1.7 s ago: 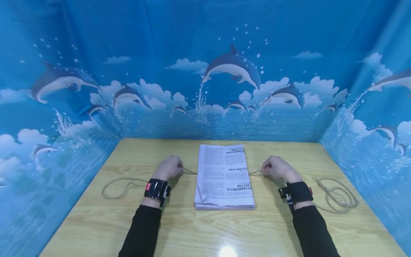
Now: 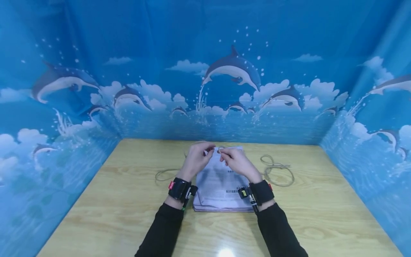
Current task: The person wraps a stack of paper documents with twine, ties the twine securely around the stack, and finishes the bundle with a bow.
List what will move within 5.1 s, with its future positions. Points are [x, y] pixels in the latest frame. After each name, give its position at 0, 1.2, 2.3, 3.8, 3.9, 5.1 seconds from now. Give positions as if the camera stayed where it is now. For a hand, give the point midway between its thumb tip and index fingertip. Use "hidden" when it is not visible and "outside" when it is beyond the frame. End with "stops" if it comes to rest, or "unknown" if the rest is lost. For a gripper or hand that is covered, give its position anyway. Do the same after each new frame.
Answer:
length of brown twine: [220, 149] [214, 154] [217, 148] [220, 158] [219, 158] [220, 169]
left hand: [213, 149] [213, 144] [213, 154] [161, 140] [156, 136] [148, 156]
right hand: [218, 152] [216, 150] [221, 148] [283, 138] [285, 137] unknown

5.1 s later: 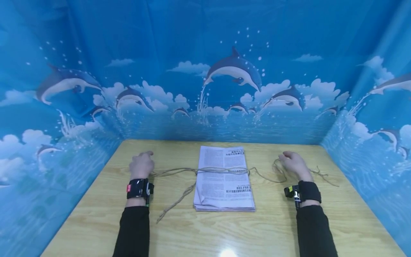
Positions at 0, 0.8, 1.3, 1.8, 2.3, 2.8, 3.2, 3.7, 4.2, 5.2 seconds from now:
left hand: [150, 157] [181, 171] [153, 148] unknown

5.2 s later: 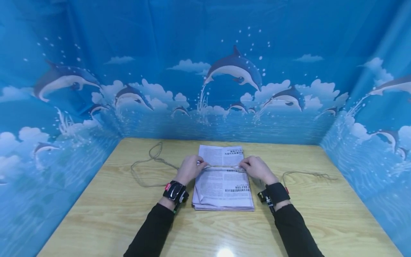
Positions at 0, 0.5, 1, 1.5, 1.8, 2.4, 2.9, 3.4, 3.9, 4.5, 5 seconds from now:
left hand: [206, 166] [203, 171] [202, 172] [203, 171] [203, 170] [211, 186] [219, 204] [210, 193] [192, 174] [193, 170] [188, 169]
right hand: [239, 167] [242, 168] [241, 171] [237, 170] [232, 167] [227, 161] [228, 159] [236, 160] [246, 169] [249, 173] [248, 169]

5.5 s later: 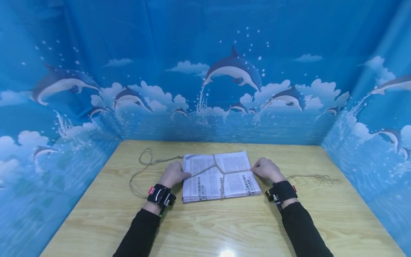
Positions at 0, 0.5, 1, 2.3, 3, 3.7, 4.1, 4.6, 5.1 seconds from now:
stack of printed papers: [220, 176] [220, 178] [220, 178] [219, 172] [221, 153] [224, 175] stops
length of brown twine: [220, 169] [220, 171] [220, 170] [221, 169] [220, 153] [222, 175] stops
left hand: [187, 177] [190, 177] [194, 173] [187, 161] [184, 155] [189, 170] [187, 171] [185, 174] [179, 175]
right hand: [252, 171] [252, 175] [252, 175] [250, 172] [255, 150] [260, 176] [257, 171] [258, 171] [265, 175]

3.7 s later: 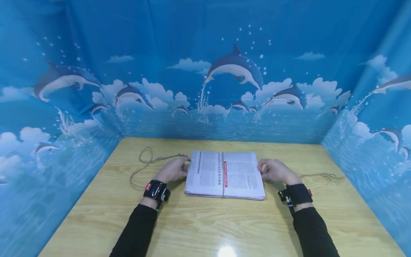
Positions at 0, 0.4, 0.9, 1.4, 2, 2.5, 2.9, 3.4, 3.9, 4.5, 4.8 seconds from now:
length of brown twine: [223, 173] [223, 173] [223, 174] [223, 174] [224, 174] [224, 173] [224, 173] [226, 173] [228, 173] [222, 162] [221, 161]
left hand: [189, 168] [187, 169] [185, 172] [179, 172] [186, 155] [198, 148] [212, 131] [245, 113] [272, 110] [270, 145] [265, 154]
right hand: [260, 175] [257, 170] [258, 169] [266, 173] [265, 149] [292, 128] [292, 127] [297, 126] stops

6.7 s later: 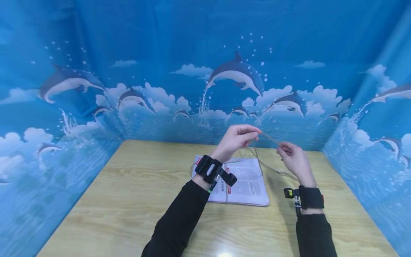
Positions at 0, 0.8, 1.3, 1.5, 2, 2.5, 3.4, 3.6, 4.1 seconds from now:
length of brown twine: [236, 161] [226, 165] [226, 162] [226, 161] [227, 163] [227, 163] [227, 169] stops
left hand: [258, 133] [218, 155] [214, 146] [212, 146] [212, 147] [207, 143] [187, 141] [185, 147] [183, 156]
right hand: [277, 145] [254, 153] [245, 159] [243, 160] [247, 153] [240, 160] [252, 176] [259, 178] [257, 181]

